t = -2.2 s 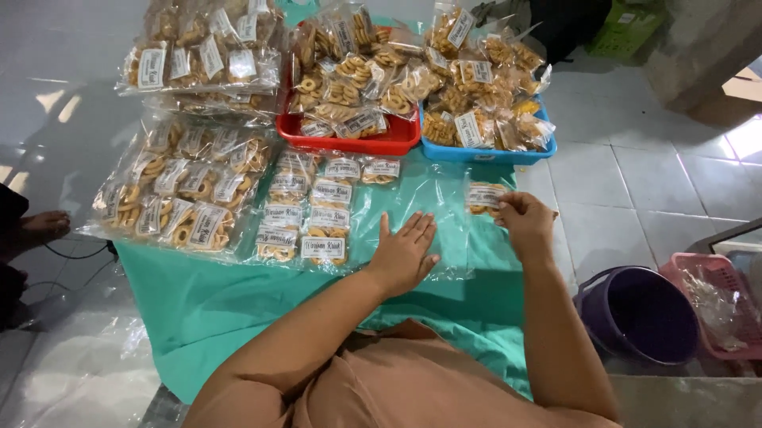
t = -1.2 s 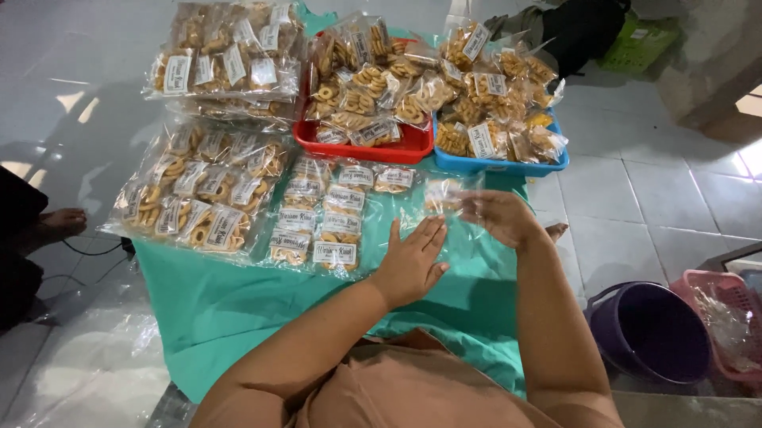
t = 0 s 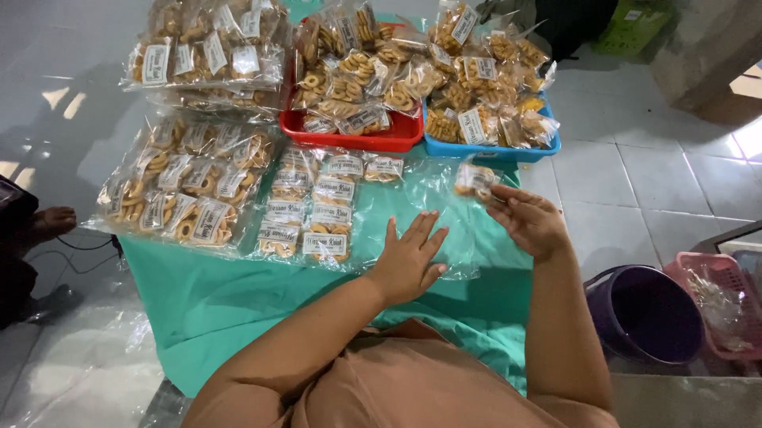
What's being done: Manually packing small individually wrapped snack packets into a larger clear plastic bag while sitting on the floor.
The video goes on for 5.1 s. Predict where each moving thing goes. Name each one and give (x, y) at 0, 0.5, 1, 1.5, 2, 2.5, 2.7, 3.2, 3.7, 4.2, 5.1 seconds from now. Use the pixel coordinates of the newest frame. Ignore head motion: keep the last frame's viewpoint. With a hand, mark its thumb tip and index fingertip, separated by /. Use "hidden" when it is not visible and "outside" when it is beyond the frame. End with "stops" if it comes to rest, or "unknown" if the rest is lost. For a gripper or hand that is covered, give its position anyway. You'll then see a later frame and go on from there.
small labelled snack packet: (475, 181) (429, 199) (396, 192) (381, 193) (376, 188) stops
small labelled snack packet: (380, 77) (380, 77) (380, 77) (380, 77) (380, 77) (380, 77) (380, 77) (377, 68) (396, 206) (408, 222) (415, 238)
left hand: (445, 264)/(446, 228) (447, 267)/(449, 230) (419, 259)/(417, 228) (413, 261)/(407, 235) (413, 267)/(406, 246) (400, 240)/(389, 224) (397, 244)/(388, 221) (399, 246)/(389, 219) (410, 228)/(379, 176) (411, 231)/(413, 209) (410, 233)/(413, 215)
right hand: (510, 203)/(496, 189) (468, 208)/(453, 198) (431, 209)/(414, 194) (418, 214)/(401, 192) (402, 224)/(389, 210) (471, 172)/(456, 171) (469, 137)/(458, 130) (382, 103)/(381, 73) (431, 220)/(413, 163) (452, 233)/(453, 217) (434, 225)/(431, 212)

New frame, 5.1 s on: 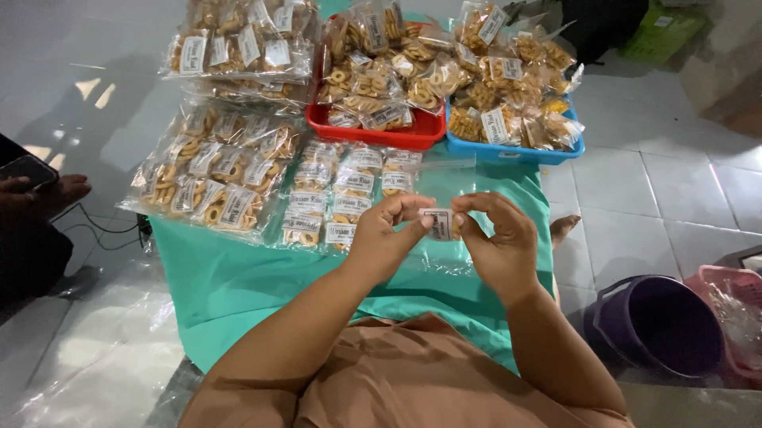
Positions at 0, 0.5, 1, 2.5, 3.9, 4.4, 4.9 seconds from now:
small labelled snack packet: (441, 224) (440, 224) (434, 230) (506, 201) (406, 205) (393, 208) (393, 208)
left hand: (434, 220)/(437, 203) (427, 222)/(430, 211) (434, 235)/(433, 207) (457, 247)/(449, 223) (407, 236)/(399, 202) (405, 248)/(398, 218) (407, 256)/(409, 230)
right hand: (458, 214)/(456, 200) (461, 211)/(460, 194) (449, 215)/(448, 201) (524, 196)/(539, 187) (427, 208)/(429, 193) (436, 230)/(426, 221) (422, 233)/(414, 224)

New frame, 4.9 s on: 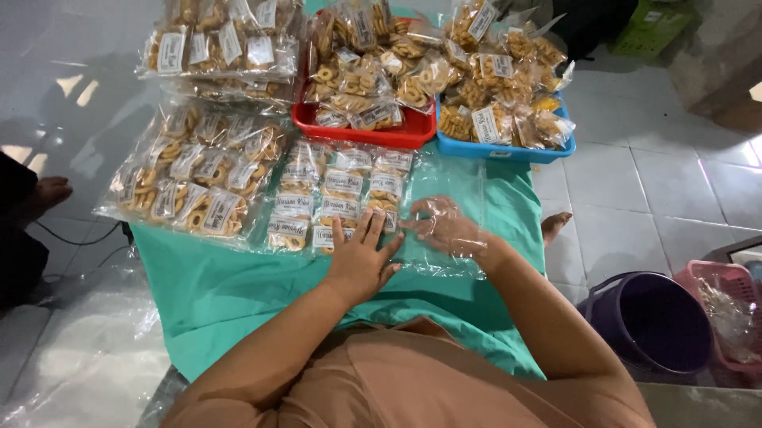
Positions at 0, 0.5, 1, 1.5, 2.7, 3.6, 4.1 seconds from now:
small labelled snack packet: (436, 75) (436, 75) (432, 73) (393, 198) (426, 250) (419, 234) (507, 222)
left hand: (399, 263)/(401, 236) (398, 269)/(399, 239) (399, 269)/(400, 235) (387, 232)/(360, 175) (411, 247)/(393, 203) (409, 236)/(401, 215) (408, 257)/(405, 235)
right hand: (414, 238)/(406, 229) (480, 133)/(476, 125) (449, 84)/(445, 71) (470, 170)/(455, 146) (449, 240)/(447, 220) (434, 245)/(432, 225) (517, 224)/(521, 215)

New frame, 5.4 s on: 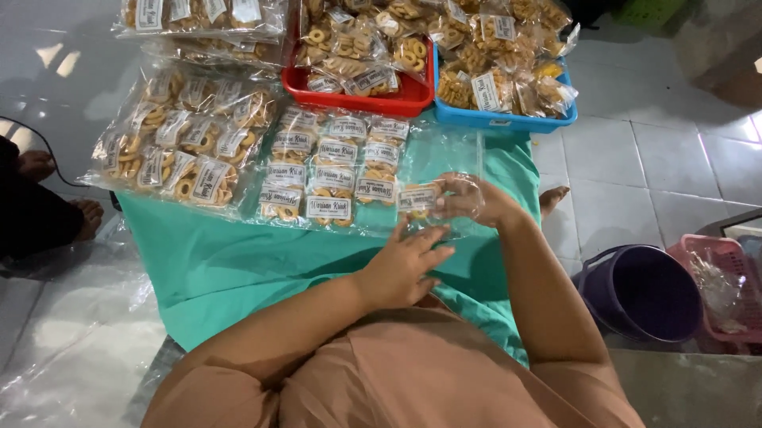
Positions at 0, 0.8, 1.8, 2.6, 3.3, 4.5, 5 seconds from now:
large clear plastic bag: (369, 174) (371, 173) (369, 179) (371, 181) (369, 183) (410, 222) (403, 234)
small labelled snack packet: (419, 200) (375, 213) (370, 217) (370, 217) (370, 217) hidden hidden
left hand: (437, 278)/(450, 249) (372, 224)/(379, 227) (373, 234)/(380, 232) (382, 238)/(395, 248) (380, 231)/(396, 243) (358, 243)/(355, 251) (360, 256)/(354, 258)
right hand: (446, 194)/(439, 184) (433, 209)/(415, 205) (454, 185)/(451, 164) (407, 283)/(368, 280) (419, 156)/(407, 152) (477, 244)/(484, 223) (466, 251)/(464, 248)

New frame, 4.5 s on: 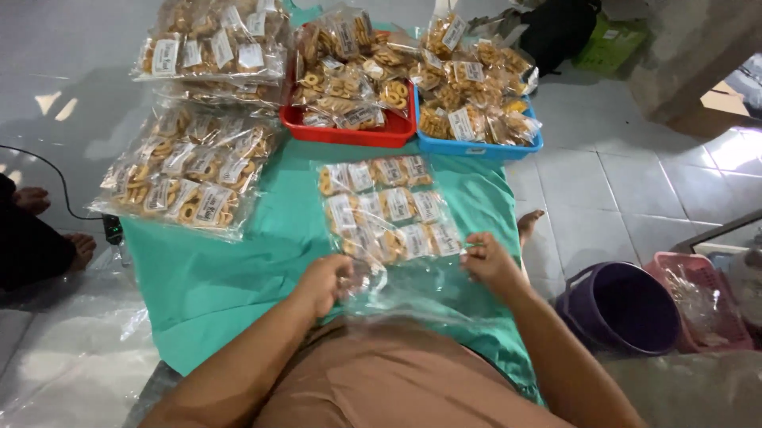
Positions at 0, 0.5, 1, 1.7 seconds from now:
large clear plastic bag: (399, 240) (393, 251) stops
left hand: (351, 260)/(349, 269) (353, 271)/(348, 274) (341, 274)/(343, 269) (333, 274)/(338, 272)
right hand: (462, 260)/(468, 240) (452, 266)/(451, 263) stops

